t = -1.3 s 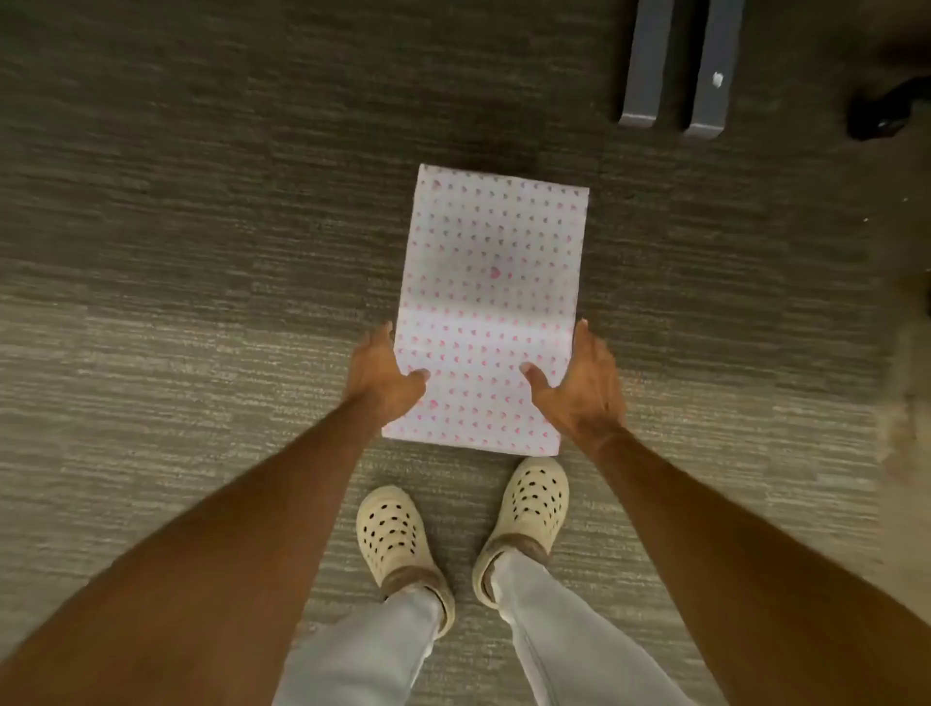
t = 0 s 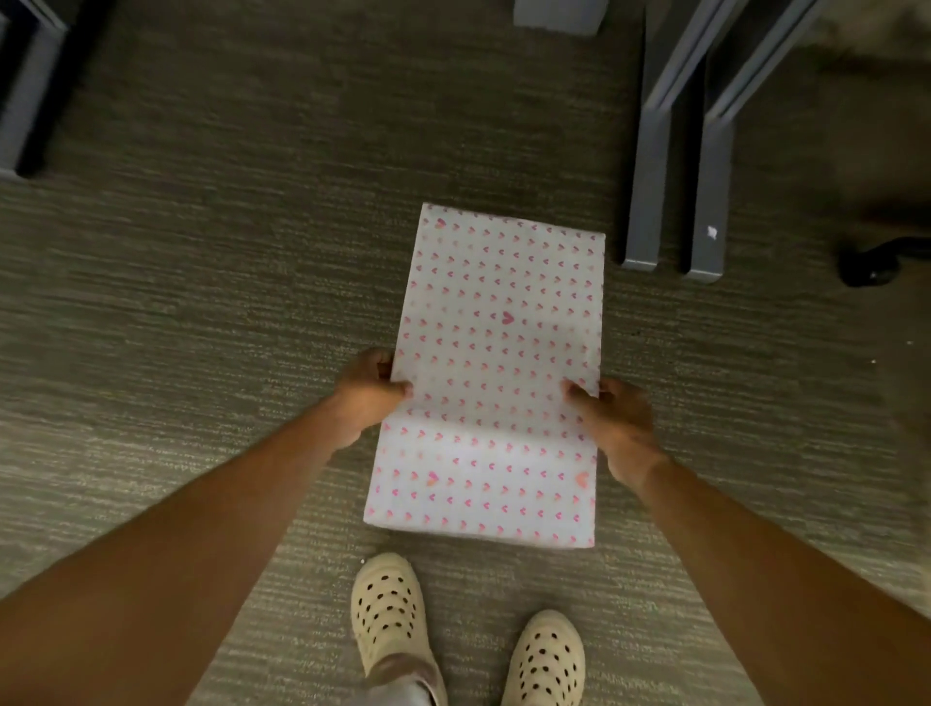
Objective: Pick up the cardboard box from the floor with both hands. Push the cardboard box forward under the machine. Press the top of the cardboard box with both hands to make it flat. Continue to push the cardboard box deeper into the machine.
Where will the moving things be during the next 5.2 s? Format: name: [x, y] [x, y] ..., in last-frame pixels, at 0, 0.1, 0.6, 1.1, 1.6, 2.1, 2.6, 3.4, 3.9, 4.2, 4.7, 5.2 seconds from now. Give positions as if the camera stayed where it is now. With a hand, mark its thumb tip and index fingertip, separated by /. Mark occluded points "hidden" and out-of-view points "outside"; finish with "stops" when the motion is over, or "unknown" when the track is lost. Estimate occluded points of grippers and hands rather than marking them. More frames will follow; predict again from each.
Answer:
white box with pink heart pattern: [495, 373] [488, 336] [501, 212] [527, 177] [527, 181] [528, 183] [528, 183] [528, 183] [527, 184] [527, 185] [547, 168] [582, 139]
left hand: [411, 380]/[407, 361] [404, 344]/[408, 329] [433, 219]/[429, 208] [460, 181]/[458, 175] [462, 181]/[457, 178] [516, 149]/[490, 61] [519, 149]/[496, 57] [517, 156]/[489, 77] [479, 179]/[451, 139] [461, 179]/[454, 171] [480, 156]/[476, 152] [518, 128]/[510, 123]
right hand: [561, 376]/[570, 380] [555, 343]/[563, 347] [557, 210]/[580, 216] [578, 168]/[599, 175] [579, 171]/[597, 181] [553, 149]/[607, 78] [548, 145]/[602, 70] [556, 156]/[613, 84] [564, 181]/[605, 143] [570, 186]/[592, 180] [594, 168]/[608, 167] [628, 135]/[641, 137]

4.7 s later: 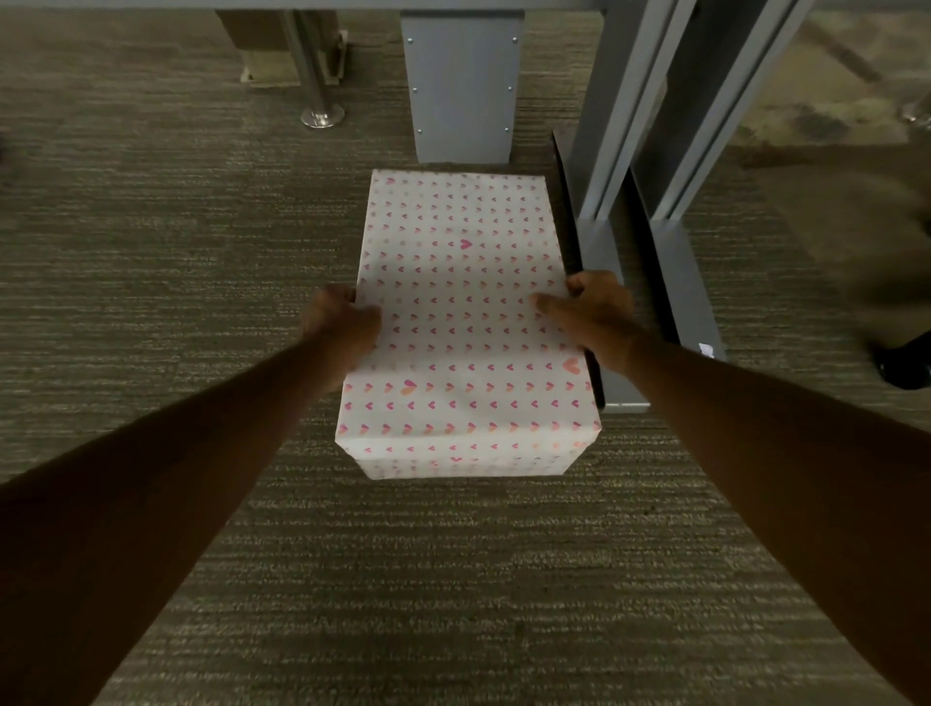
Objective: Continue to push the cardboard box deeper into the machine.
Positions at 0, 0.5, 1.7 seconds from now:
white box with pink heart pattern: [464, 310] [506, 264] [522, 263]
left hand: [371, 304]/[368, 299] [420, 261]/[412, 257] [470, 267]/[424, 228]
right hand: [533, 298]/[552, 293] [568, 251]/[585, 251] [565, 257]/[604, 224]

